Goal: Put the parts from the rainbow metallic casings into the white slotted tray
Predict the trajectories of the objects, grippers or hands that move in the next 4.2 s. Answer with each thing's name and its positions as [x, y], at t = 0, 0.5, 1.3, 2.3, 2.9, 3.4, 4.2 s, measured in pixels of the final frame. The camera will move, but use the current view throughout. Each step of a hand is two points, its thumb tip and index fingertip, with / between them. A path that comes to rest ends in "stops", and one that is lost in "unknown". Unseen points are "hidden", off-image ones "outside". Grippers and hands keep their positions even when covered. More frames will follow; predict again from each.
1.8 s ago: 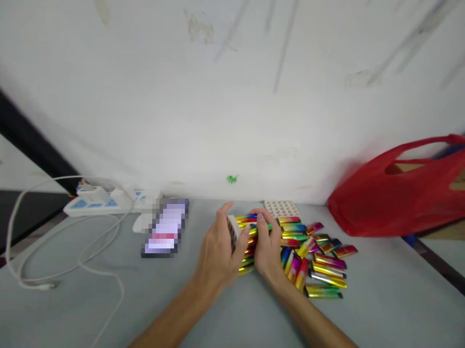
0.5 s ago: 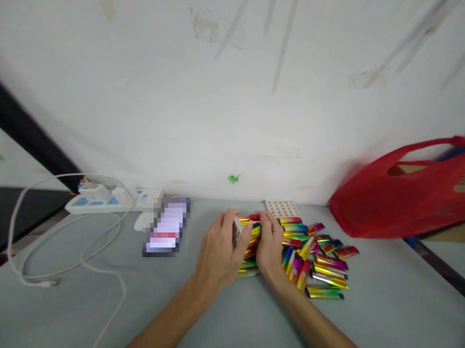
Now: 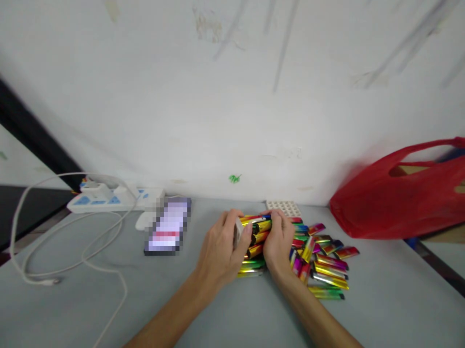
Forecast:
white slotted tray: [238, 237] [233, 243] [228, 249] [224, 251] [222, 250] stops
left hand: [249, 223]/[248, 221] [246, 217]/[245, 222] [244, 214]/[241, 227] [235, 208]/[233, 227] stops
right hand: [275, 213]/[262, 218] [271, 213]/[261, 221] [276, 210]/[270, 221] [269, 215]/[269, 219] [256, 217]/[249, 217] [246, 212]/[236, 207] [217, 214]/[212, 210]

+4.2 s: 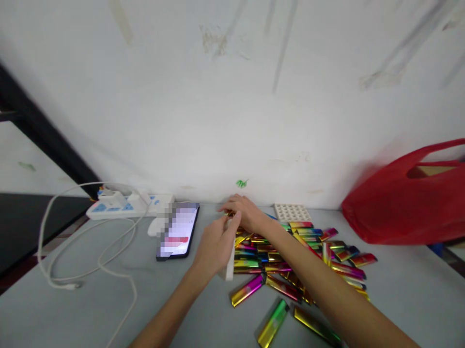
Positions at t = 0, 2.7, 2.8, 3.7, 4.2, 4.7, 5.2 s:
white slotted tray: [230, 253] [217, 226] [216, 234] [192, 305] stops
bunch of rainbow metallic casings: [262, 256] [262, 256] [262, 256] [287, 260] stops
left hand: [240, 213]/[239, 232] [217, 205]/[213, 202] [221, 212]/[216, 209] [250, 309]/[248, 226] [253, 284]/[252, 238] [237, 277]/[252, 250] [233, 267]/[258, 253]

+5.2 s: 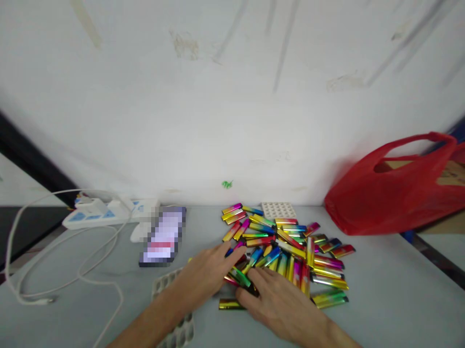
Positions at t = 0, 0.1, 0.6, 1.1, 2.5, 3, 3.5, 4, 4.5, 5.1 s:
bunch of rainbow metallic casings: [269, 257] [269, 257] [277, 253] [290, 254] [285, 256] stops
left hand: [220, 268]/[245, 253] [219, 269]/[247, 252] [254, 260]/[271, 242] [284, 262]/[300, 233] unknown
right hand: [247, 300]/[245, 298] [248, 299]/[243, 295] [294, 276]/[272, 267] [317, 266]/[304, 253] [325, 258]/[313, 254] [339, 253]/[326, 250] [345, 251]/[331, 249] [341, 253]/[328, 253] [311, 236]/[306, 239] [248, 211]/[249, 203]

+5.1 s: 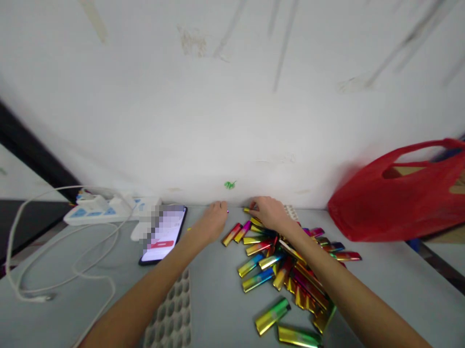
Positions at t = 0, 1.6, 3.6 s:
bunch of rainbow metallic casings: [288, 266] [291, 261] [304, 270]
left hand: [228, 221]/[227, 212] [363, 295]/[345, 281] [317, 246]/[327, 244]
right hand: [249, 212]/[250, 205] [303, 228]/[306, 233] unknown

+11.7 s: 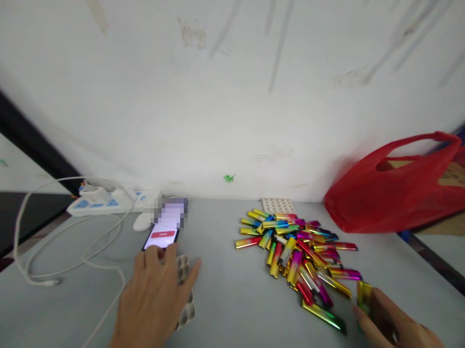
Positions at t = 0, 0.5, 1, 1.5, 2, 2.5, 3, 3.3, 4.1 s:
white slotted tray: hidden [208, 301] [243, 301] [236, 291] [240, 293] stops
green and gold metallic casing: [324, 316] [318, 283] [313, 254] [308, 228] hidden hidden hidden hidden hidden

